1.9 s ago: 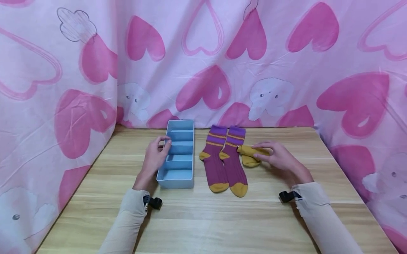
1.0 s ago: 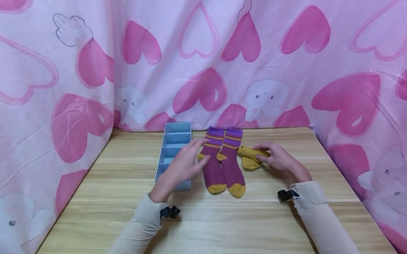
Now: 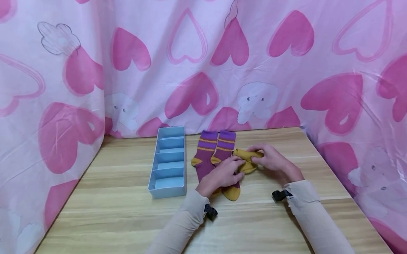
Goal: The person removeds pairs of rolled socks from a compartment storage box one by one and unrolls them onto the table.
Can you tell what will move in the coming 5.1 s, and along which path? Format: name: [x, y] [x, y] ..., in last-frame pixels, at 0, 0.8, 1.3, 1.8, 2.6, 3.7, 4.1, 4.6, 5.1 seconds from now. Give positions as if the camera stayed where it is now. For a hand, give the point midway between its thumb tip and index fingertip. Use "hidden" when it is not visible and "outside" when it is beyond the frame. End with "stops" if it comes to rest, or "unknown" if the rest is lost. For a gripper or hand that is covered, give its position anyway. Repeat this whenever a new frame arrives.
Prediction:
left hand: [247, 168] [249, 174] [250, 174] [249, 174] [251, 177] stops
right hand: [251, 156] [249, 155] [248, 152] [249, 149] [248, 150] [247, 147] [248, 145] stops

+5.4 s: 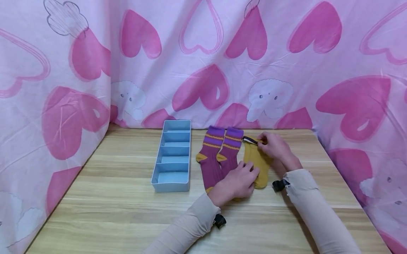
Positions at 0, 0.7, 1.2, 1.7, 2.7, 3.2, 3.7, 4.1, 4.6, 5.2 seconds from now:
mustard yellow sock with striped cuff: [257, 160] [258, 160] [258, 160] [259, 160] [260, 163] [260, 165] [260, 165] [260, 165] [261, 168] [259, 169]
left hand: [257, 181] [257, 180] [257, 181] [257, 183] [260, 189] [259, 192] [261, 194] [262, 196] [258, 178] [252, 166]
right hand: [259, 142] [258, 141] [259, 138] [259, 138] [258, 138] [258, 138] [260, 133] [259, 138] [261, 141] [257, 156]

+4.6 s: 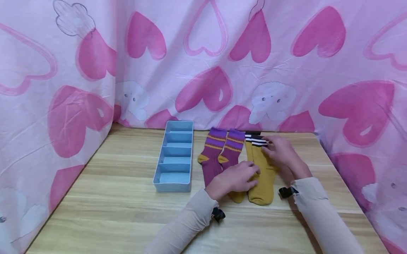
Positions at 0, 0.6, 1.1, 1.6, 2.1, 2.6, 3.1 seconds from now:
mustard yellow sock with striped cuff: [263, 170] [261, 171] [263, 171] [269, 170] [279, 173] [278, 168] [278, 168]
mustard yellow sock with striped cuff: [249, 157] [249, 155] [251, 159] [256, 160] [260, 163] stops
left hand: [260, 180] [253, 168] [254, 171] [257, 173] unknown
right hand: [263, 144] [259, 158] [264, 161] [271, 163] [279, 165] [277, 161] [278, 160]

